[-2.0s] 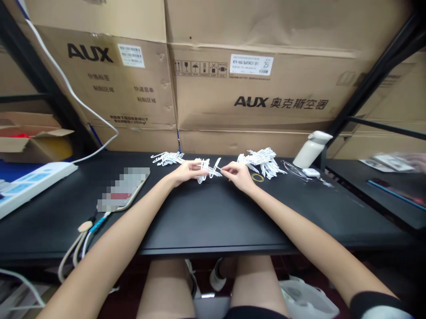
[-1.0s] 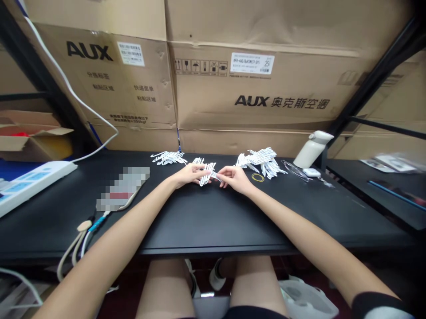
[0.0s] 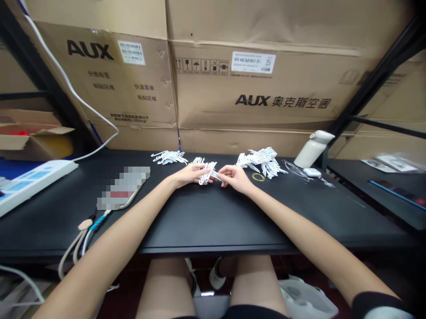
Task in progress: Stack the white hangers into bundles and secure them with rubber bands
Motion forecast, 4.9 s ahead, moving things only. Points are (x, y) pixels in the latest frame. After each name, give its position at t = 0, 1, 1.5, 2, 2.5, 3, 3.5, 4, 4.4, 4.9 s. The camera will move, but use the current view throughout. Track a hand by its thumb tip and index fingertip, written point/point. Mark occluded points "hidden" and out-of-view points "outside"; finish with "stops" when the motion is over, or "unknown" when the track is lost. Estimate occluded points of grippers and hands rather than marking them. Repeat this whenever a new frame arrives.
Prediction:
bundle of white plastic hangers: (208, 174) (209, 175) (210, 177) (208, 182) (209, 185) (208, 181) (186, 166) (181, 166) (191, 168) (205, 175)
small white plastic hanger: hidden hidden hidden hidden hidden hidden hidden hidden (223, 165) (211, 171)
left hand: (212, 171)/(214, 173) (216, 167)/(218, 175) (219, 171)/(222, 177) (220, 173)/(220, 185) (225, 173)/(216, 187) (221, 168)/(213, 184) (193, 148)/(193, 161) (186, 147)/(186, 160) (199, 154)/(195, 168) (213, 162)/(210, 174)
right hand: (216, 176)/(219, 177) (214, 177)/(214, 181) (213, 179)/(217, 185) (212, 182)/(218, 186) (211, 183)/(212, 191) (209, 181)/(213, 187) (218, 168)/(219, 173) (208, 166)/(208, 169) (228, 168)/(229, 170) (217, 176)/(218, 178)

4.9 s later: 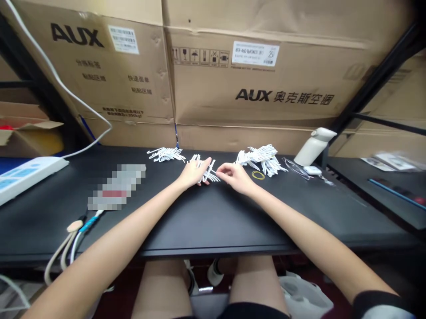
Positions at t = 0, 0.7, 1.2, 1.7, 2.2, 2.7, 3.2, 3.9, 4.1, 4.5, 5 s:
bundle of white plastic hangers: (203, 173) (206, 175) (189, 165) (189, 167) (199, 169) (205, 173) (202, 171) (188, 165) (191, 165) (204, 170) (207, 171)
small white plastic hanger: hidden hidden hidden (204, 162) (218, 163) (210, 169) hidden hidden hidden hidden hidden
small white plastic hanger: hidden hidden hidden hidden hidden hidden hidden (208, 162) (220, 162) (218, 163) (213, 168)
left hand: (212, 160)/(209, 173) (218, 164)/(213, 176) (197, 151)/(194, 165) (198, 153)/(194, 167) (207, 159)/(203, 171) (215, 160)/(213, 175) (211, 160)/(207, 171) (198, 154)/(194, 166) (201, 154)/(197, 167) (213, 160)/(210, 171) (216, 162)/(211, 170)
right hand: (216, 174)/(217, 176) (216, 178)/(217, 180) (214, 167)/(214, 167) (212, 166)/(211, 168) (226, 170)/(227, 171) (219, 175)/(220, 178) (216, 171)/(217, 176) (218, 167)/(215, 169) (228, 167)/(227, 169) (225, 171)/(226, 172) (221, 174)/(222, 176)

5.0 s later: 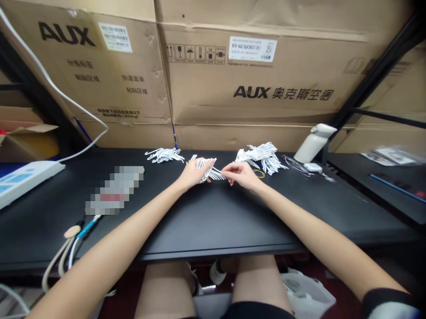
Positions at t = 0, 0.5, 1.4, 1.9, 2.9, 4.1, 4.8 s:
bundle of white plastic hangers: (206, 171) (198, 168) (190, 165) (204, 171) (206, 172) (184, 163) (204, 172)
small white plastic hanger: hidden hidden (221, 163) (219, 163) (212, 170) hidden hidden
small white plastic hanger: hidden hidden hidden hidden hidden (198, 164) (219, 166)
left hand: (215, 161)/(211, 170) (206, 156)/(206, 164) (196, 153)/(198, 161) (212, 160)/(210, 167) (215, 164)/(214, 170) (190, 150)/(191, 157) (213, 163)/(210, 170)
right hand: (220, 174)/(221, 176) (215, 166)/(215, 172) (227, 169)/(228, 170) (225, 170)/(226, 172) (217, 176)/(220, 178) (207, 169)/(207, 167) (225, 173)/(227, 174)

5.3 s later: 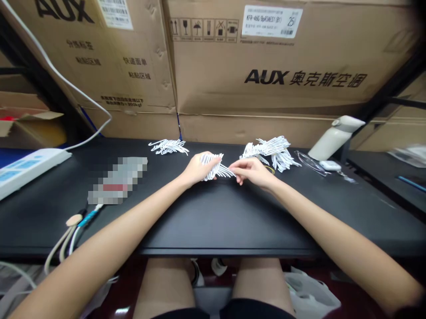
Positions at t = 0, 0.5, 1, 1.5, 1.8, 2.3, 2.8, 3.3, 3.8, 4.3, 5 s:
yellow rubber band: (269, 170) (269, 170) (269, 170) (269, 170) (269, 170) (269, 170) (269, 170) (265, 168) (263, 161) (243, 159) (229, 165)
left hand: (222, 158)/(217, 164) (231, 169)/(225, 174) (229, 163)/(225, 166) (229, 172)/(224, 174) (227, 169)/(227, 171) (228, 169)/(229, 168) (229, 172)/(229, 170) (225, 159)/(225, 159) (225, 160)/(225, 159) (224, 158)/(225, 156) (227, 158)/(229, 155)
right hand: (230, 170)/(229, 172) (228, 174)/(227, 177) (223, 183)/(222, 173) (223, 179)/(223, 177) (223, 177)/(224, 175) (225, 173)/(225, 173) (224, 174)/(224, 175) (265, 171)/(267, 172) (265, 162)/(265, 165) (242, 156)/(244, 155) (223, 177)/(227, 162)

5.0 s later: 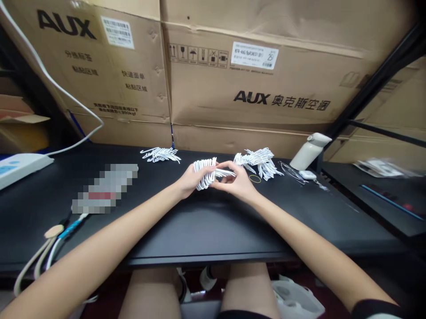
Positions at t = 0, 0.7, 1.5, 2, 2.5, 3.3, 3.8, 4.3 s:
bundle of white plastic hangers: (208, 173) (194, 164) (201, 168) (201, 168) (202, 171) stops
yellow rubber band: (218, 175) (209, 176) (214, 173) (212, 173) (212, 173) (217, 174) (215, 174) (214, 173)
left hand: (217, 168)/(219, 165) (202, 155)/(201, 155) (208, 159)/(208, 159) (210, 161)/(208, 161) (211, 162)/(213, 163) (215, 166)/(214, 164) (215, 166)/(216, 164) (213, 164)/(212, 161)
right hand: (213, 185)/(217, 171) (213, 180)/(212, 178) (215, 177)/(217, 176) (210, 186)/(212, 185) (213, 186)/(215, 187) (218, 173)/(218, 177) (215, 180)/(209, 179) (218, 179)/(215, 175)

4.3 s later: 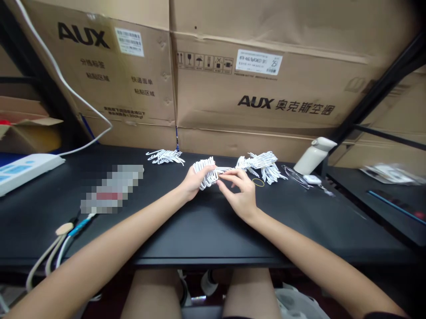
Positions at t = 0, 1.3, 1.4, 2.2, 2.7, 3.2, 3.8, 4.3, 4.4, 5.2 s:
bundle of white plastic hangers: (208, 173) (209, 175) (208, 174) (204, 171) (204, 171) (203, 172) (203, 171) (215, 184) (215, 185) (218, 186)
yellow rubber band: (218, 175) (219, 180) (218, 180) (214, 178) (214, 177) (214, 177) (212, 177) (226, 180) (226, 181) (231, 178)
left hand: (217, 166)/(216, 163) (220, 170)/(221, 166) (218, 168)/(219, 164) (212, 163)/(212, 160) (211, 163)/(212, 160) (212, 163)/(213, 162) (212, 165)/(214, 162) (221, 183)/(226, 186) (222, 185)/(225, 189) (230, 191)/(233, 184)
right hand: (222, 182)/(219, 178) (231, 180)/(234, 182) (224, 186)/(227, 185) (217, 190)/(218, 188) (216, 187)/(213, 188) (219, 189)/(214, 188) (219, 186)/(214, 186) (233, 173)/(230, 177) (233, 171)/(232, 175) (231, 170)/(230, 166)

